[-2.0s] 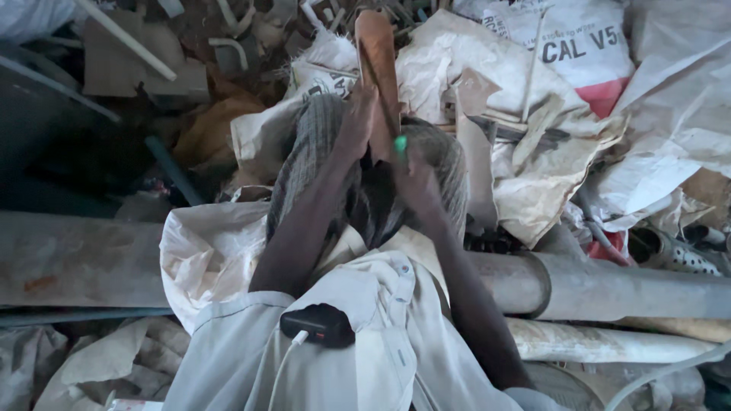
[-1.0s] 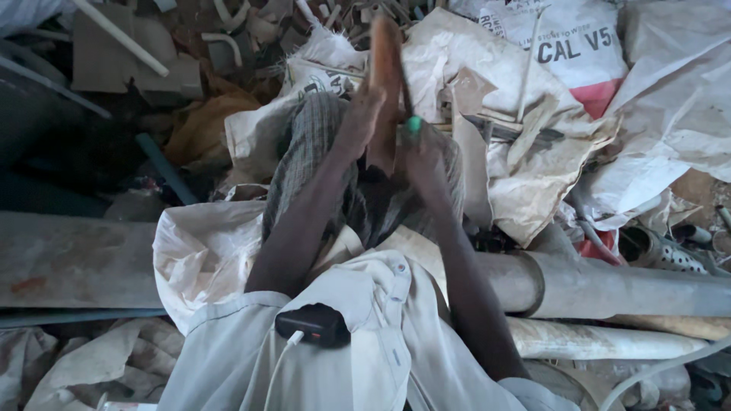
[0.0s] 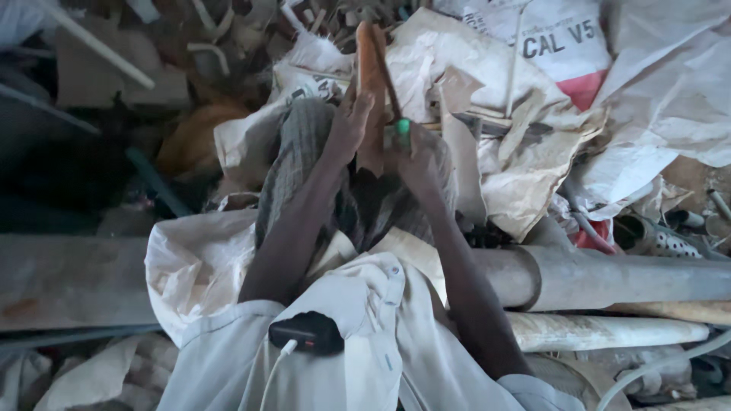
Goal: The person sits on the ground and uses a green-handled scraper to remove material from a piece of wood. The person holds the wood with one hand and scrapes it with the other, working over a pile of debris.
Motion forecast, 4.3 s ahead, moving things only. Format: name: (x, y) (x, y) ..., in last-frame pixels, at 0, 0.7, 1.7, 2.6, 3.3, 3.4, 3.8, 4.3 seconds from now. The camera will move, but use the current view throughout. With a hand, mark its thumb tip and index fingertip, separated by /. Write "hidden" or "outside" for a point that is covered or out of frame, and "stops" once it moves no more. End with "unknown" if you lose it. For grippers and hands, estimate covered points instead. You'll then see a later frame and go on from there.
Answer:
curved orange-brown piece: (372, 97) (360, 103) (374, 121) (365, 127) (371, 123) (361, 127) (365, 137) (363, 128)
green-handled knife: (396, 107) (387, 128) (431, 154) (372, 159) (360, 155) (350, 157) (366, 171) (369, 174)
left hand: (366, 94)/(367, 79) (361, 109)/(358, 91) (379, 129)/(384, 111) (362, 123)/(360, 109) (362, 122)/(358, 106) (356, 123)/(354, 118) (358, 128)/(359, 113) (346, 116)/(363, 99)
right hand: (392, 146)/(395, 137) (387, 154)/(393, 135) (425, 188)/(439, 165) (396, 211)/(408, 184) (451, 198)/(477, 172) (422, 221)/(445, 186) (379, 221)/(400, 185) (368, 211)/(380, 182)

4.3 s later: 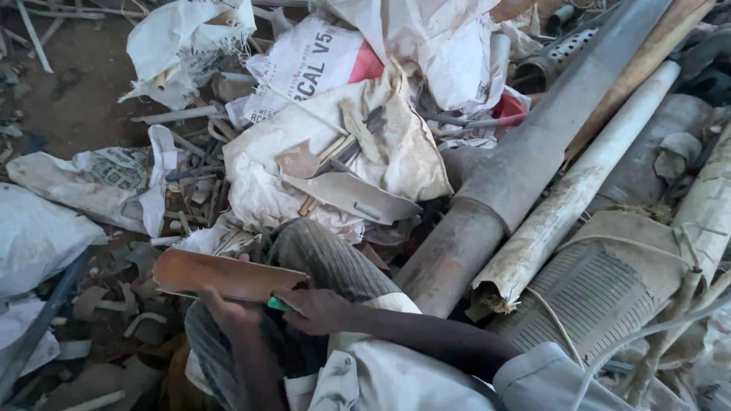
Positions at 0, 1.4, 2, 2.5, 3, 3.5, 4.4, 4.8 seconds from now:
curved orange-brown piece: (228, 276) (212, 286) (217, 278) (223, 290) (217, 280) (222, 285) (228, 271) (230, 278)
green-handled knife: (260, 299) (261, 304) (260, 298) (265, 285) (262, 279) (259, 300) (267, 263) (273, 270)
left hand: (201, 292)/(211, 260) (203, 286)/(194, 270) (242, 272)/(205, 268) (202, 292)/(216, 264) (206, 288)/(218, 264) (196, 292)/(219, 262) (217, 278)/(225, 258) (204, 289)/(231, 262)
right hand: (288, 319)/(275, 292) (292, 309)/(288, 293) (289, 305)/(277, 280) (287, 303)/(279, 285) (285, 299)/(276, 280) (290, 301)/(277, 279) (295, 282)/(286, 265) (303, 290)/(292, 268)

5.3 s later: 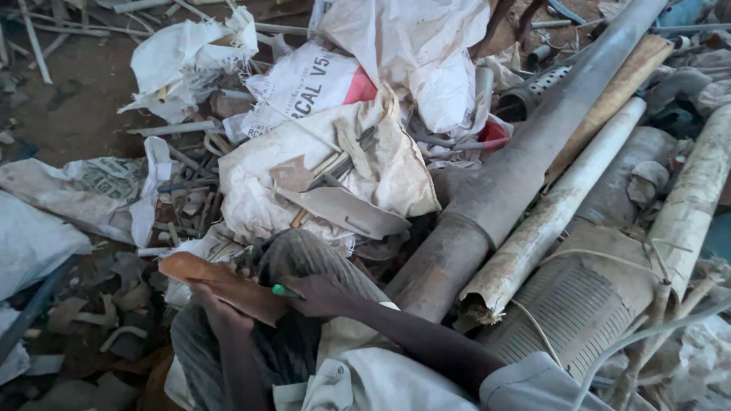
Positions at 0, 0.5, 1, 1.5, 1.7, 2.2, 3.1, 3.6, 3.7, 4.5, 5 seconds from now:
green-handled knife: (264, 285) (266, 276) (250, 304) (257, 278) (251, 284) (249, 301) (250, 268) (249, 284) (253, 267) (247, 288) (250, 274)
left hand: (190, 290)/(220, 267) (200, 287)/(227, 265) (184, 298)/(211, 269) (190, 295)/(215, 269) (194, 292)/(213, 267) (198, 283)/(223, 262) (253, 282)/(212, 278) (241, 285)/(206, 274) (244, 287)/(205, 275) (240, 288)/(204, 282) (238, 292)/(195, 285)
right hand: (290, 300)/(284, 284) (283, 304)/(284, 290) (278, 311)/(278, 295) (277, 302)/(279, 290) (277, 307)/(276, 288) (273, 307)/(269, 288) (272, 290)/(274, 275) (274, 289)/(272, 273) (272, 285)/(270, 270) (280, 297)/(265, 279) (270, 295)/(266, 280)

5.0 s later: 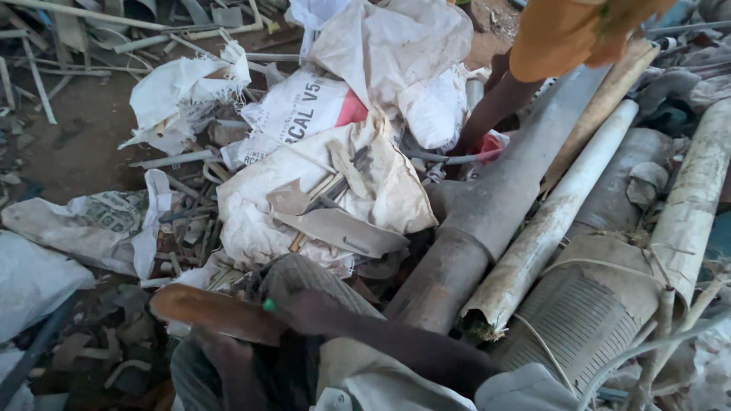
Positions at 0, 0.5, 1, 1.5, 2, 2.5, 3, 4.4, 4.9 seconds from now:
curved orange-brown piece: (218, 314) (217, 316) (215, 306) (215, 321) (216, 314) (212, 323) (221, 317) (232, 279) (208, 286)
green-handled knife: (254, 300) (250, 310) (254, 294) (253, 319) (253, 296) (253, 317) (254, 298) (233, 273) (231, 293)
left hand: (243, 318)/(201, 314) (194, 322)/(211, 302) (192, 319)/(205, 295) (225, 317)/(196, 306) (244, 315)/(211, 305) (251, 325)/(196, 328) (232, 322)/(202, 312) (220, 294)/(220, 285) (210, 292)/(197, 283)
right hand: (273, 320)/(270, 305) (275, 321)/(270, 304) (274, 310)/(271, 299) (276, 307)/(272, 290) (277, 318)/(272, 300) (277, 317)/(270, 300) (279, 317)/(267, 304) (256, 296)/(241, 278) (251, 292)/(240, 277)

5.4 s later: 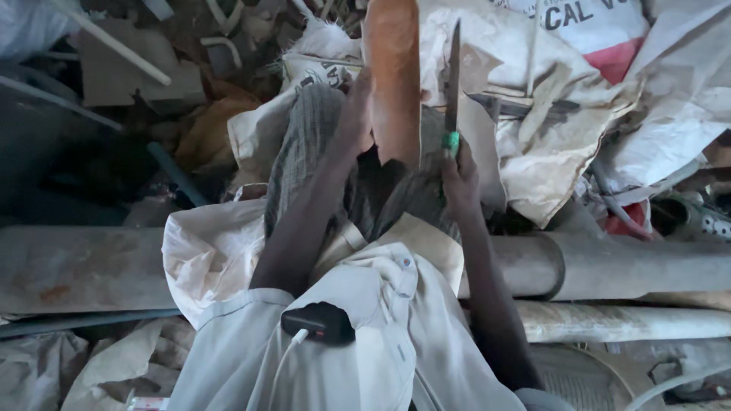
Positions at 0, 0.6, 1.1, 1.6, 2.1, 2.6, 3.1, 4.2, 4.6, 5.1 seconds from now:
curved orange-brown piece: (395, 78) (417, 67) (400, 67) (419, 99) (383, 97) (341, 96) (338, 82) (356, 46) (322, 79) (350, 77)
green-handled knife: (451, 119) (461, 127) (463, 121) (460, 139) (447, 149) (433, 146) (441, 112) (380, 149) (384, 148) (389, 147)
left hand: (369, 75)/(399, 68) (375, 66)/(408, 56) (361, 62)/(405, 45) (388, 94)/(423, 82) (359, 94)/(387, 87) (339, 79)/(361, 69) (343, 83)/(359, 75) (337, 73)/(368, 64) (347, 88)/(367, 78) (356, 94)/(369, 82)
right hand: (447, 154)/(451, 134) (449, 165)/(445, 158) (455, 164)/(452, 151) (453, 171)/(460, 156) (430, 183)/(435, 164) (422, 168)/(414, 160) (430, 126)/(422, 124) (392, 184)/(398, 157) (380, 187)/(381, 163) (386, 188)/(389, 166)

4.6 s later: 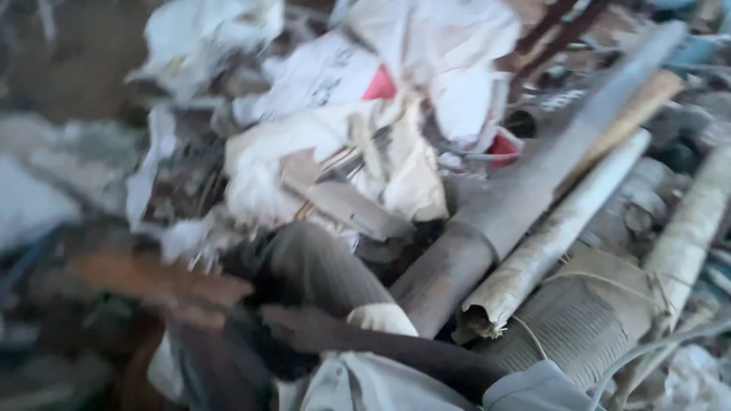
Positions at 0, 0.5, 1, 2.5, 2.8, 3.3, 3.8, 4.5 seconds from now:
curved orange-brown piece: (160, 282) (184, 259) (177, 264) (171, 241) (173, 250) (181, 251) (176, 255) (129, 282)
green-handled knife: (255, 284) (260, 279) (255, 286) (249, 277) (256, 290) (263, 270) (253, 289) (222, 306)
left hand: (186, 271)/(203, 244) (196, 269)/(206, 245) (197, 270)/(203, 248) (177, 257)/(180, 236) (181, 268)/(179, 239) (166, 263)/(177, 237) (162, 262)/(175, 233) (171, 253)/(171, 228)
right hand: (275, 318)/(262, 298) (286, 310)/(274, 291) (287, 305)/(276, 284) (290, 293)/(268, 275) (286, 302)/(275, 277) (287, 288)/(271, 270) (288, 301)/(276, 275) (270, 315)/(255, 293)

